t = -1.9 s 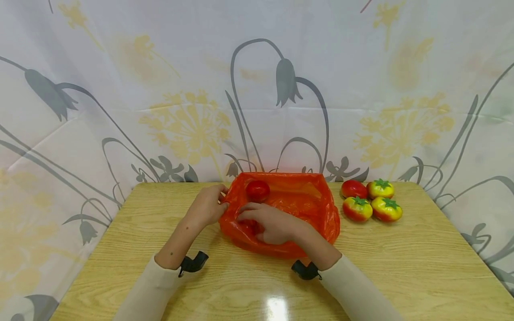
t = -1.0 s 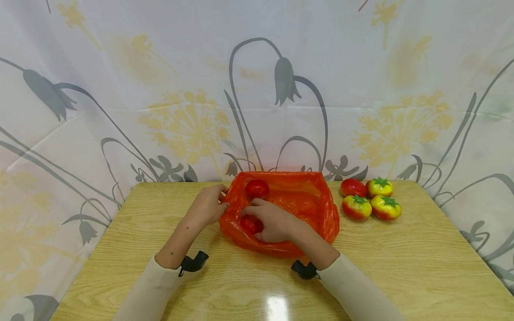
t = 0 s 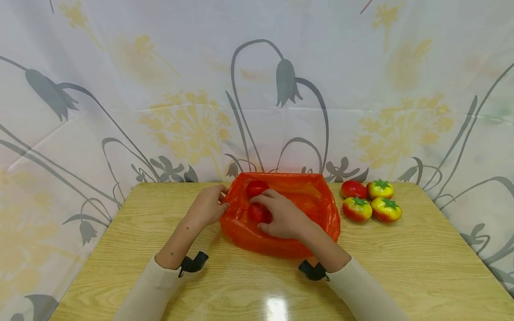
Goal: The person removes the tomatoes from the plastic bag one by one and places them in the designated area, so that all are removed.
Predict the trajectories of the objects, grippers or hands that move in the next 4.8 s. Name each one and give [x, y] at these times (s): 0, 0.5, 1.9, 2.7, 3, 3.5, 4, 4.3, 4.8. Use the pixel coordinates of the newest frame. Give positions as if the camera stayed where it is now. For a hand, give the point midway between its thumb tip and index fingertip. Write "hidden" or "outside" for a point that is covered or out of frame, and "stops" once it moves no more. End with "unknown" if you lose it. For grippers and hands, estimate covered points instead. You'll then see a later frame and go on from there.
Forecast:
red tomato: [259, 212] [265, 210] [294, 214] [316, 217] [326, 218] [339, 219] [351, 220] [356, 222] [363, 226]
right hand: [256, 216] [261, 211] [287, 214] [310, 216] [318, 217] [332, 217] [343, 220] [349, 221] [355, 224]

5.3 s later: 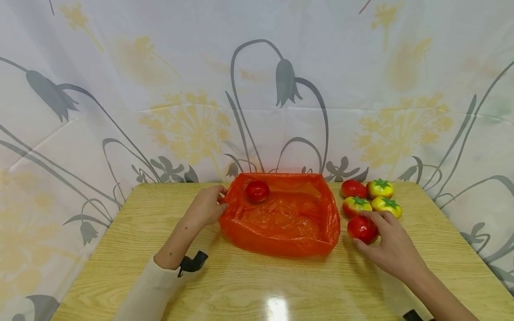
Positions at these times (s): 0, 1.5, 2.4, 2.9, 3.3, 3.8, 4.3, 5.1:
right hand: [357, 228] [359, 232] [352, 222] [333, 214] [313, 207] [294, 203] [277, 200] [263, 197]

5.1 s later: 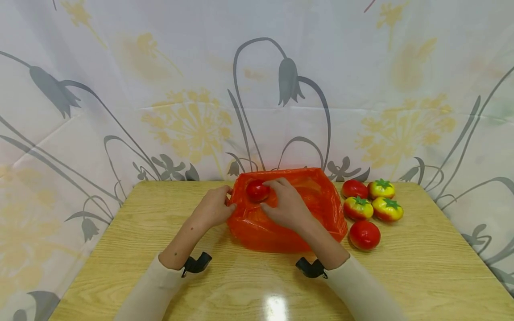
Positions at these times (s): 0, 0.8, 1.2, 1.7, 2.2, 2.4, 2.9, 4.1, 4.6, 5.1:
red tomato: [258, 190] [256, 190] [255, 190] [256, 191] [257, 193] [258, 193] [262, 193] [272, 197] [277, 200] [284, 202]
right hand: [264, 196] [256, 192] [255, 193] [256, 192] [257, 194] [258, 193] [261, 193] [270, 198] [275, 201] [283, 203]

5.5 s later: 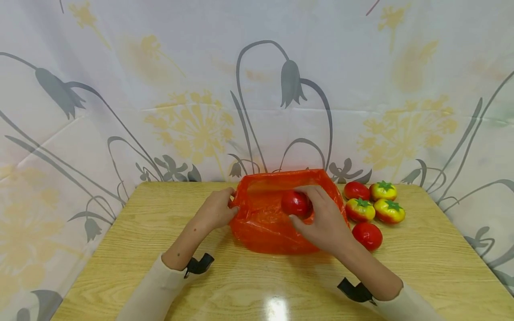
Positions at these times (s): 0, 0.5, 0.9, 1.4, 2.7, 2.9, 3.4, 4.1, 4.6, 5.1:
red tomato: [296, 203] [314, 206] [332, 210] [350, 216] [381, 228] [387, 229] [395, 230] [400, 231] [398, 234] [396, 236]
left hand: [242, 203] [240, 202] [238, 200] stops
right hand: [295, 205] [313, 208] [331, 212] [347, 217] [378, 227] [382, 229] [393, 229] [401, 228] [400, 231] [397, 234]

